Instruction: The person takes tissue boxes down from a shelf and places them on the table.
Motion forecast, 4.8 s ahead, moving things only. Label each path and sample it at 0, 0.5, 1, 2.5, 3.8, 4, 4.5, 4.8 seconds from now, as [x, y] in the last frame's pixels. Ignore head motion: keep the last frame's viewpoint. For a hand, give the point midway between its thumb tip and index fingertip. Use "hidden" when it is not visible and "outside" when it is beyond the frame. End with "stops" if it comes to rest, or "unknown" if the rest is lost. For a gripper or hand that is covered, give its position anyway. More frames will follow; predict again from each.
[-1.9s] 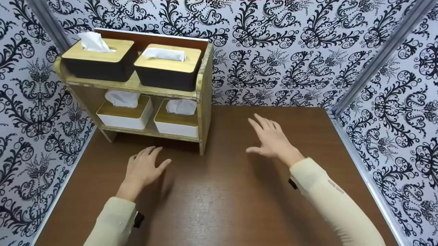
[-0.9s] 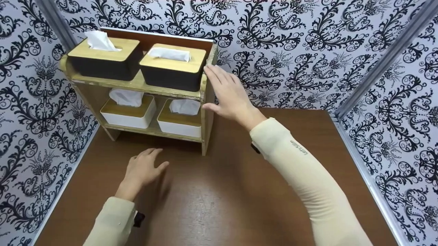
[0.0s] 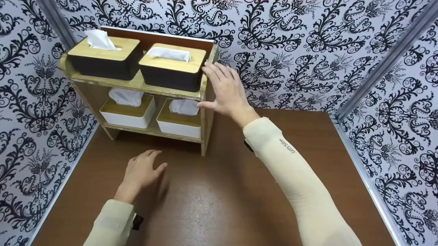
wooden two-tier shelf: [146, 91] [147, 91] [147, 90] [180, 92] [213, 93] [218, 94] [225, 93] [225, 93]
right hand: [201, 88] [201, 88] [203, 88] [238, 86] [276, 86] [282, 85] [289, 84] [289, 85]

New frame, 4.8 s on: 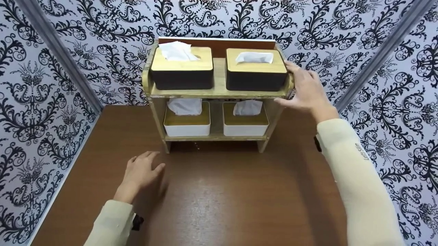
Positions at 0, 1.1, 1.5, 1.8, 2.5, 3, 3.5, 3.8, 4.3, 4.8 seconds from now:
left hand: [163, 160] [148, 104] [150, 86] [157, 82] [161, 82] stops
right hand: [281, 84] [289, 74] [284, 72] unknown

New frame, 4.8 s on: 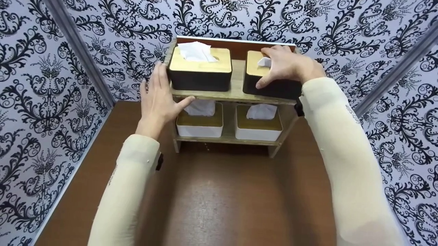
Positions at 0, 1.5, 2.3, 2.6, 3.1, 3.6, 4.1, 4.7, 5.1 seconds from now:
black tissue box with wooden lid: [274, 73] [284, 97] [286, 127] [288, 137] [292, 157] [296, 170] [303, 174] [308, 176] [313, 177]
right hand: [260, 68] [268, 97] [270, 131] [272, 139] [277, 158] [280, 171] [288, 176] [296, 177] [301, 176]

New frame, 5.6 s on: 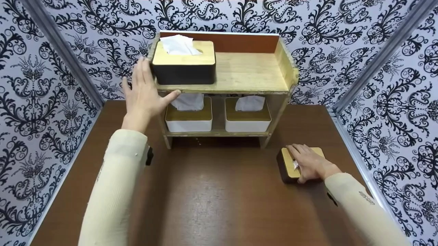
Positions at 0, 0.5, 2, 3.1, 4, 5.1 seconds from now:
right hand: [294, 164] [298, 166] [289, 164] [242, 142] [219, 74] unknown

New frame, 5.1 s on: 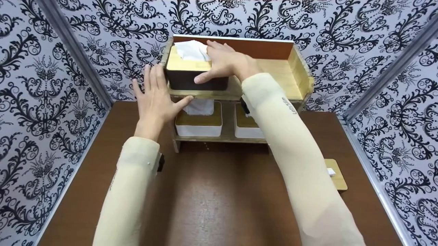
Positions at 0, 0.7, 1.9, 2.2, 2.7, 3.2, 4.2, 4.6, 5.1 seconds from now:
black tissue box with wooden lid: [198, 67] [197, 67] [208, 69] [217, 71] [229, 81] [235, 95] [239, 129] [244, 138] [247, 152]

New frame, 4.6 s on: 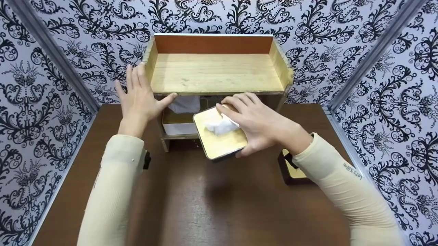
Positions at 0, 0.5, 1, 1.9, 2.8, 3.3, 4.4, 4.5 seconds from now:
black tissue box with wooden lid: [228, 131] [233, 145] [242, 154] [260, 163] [262, 167] stops
right hand: [229, 133] [233, 148] [240, 155] [255, 163] [256, 169] stops

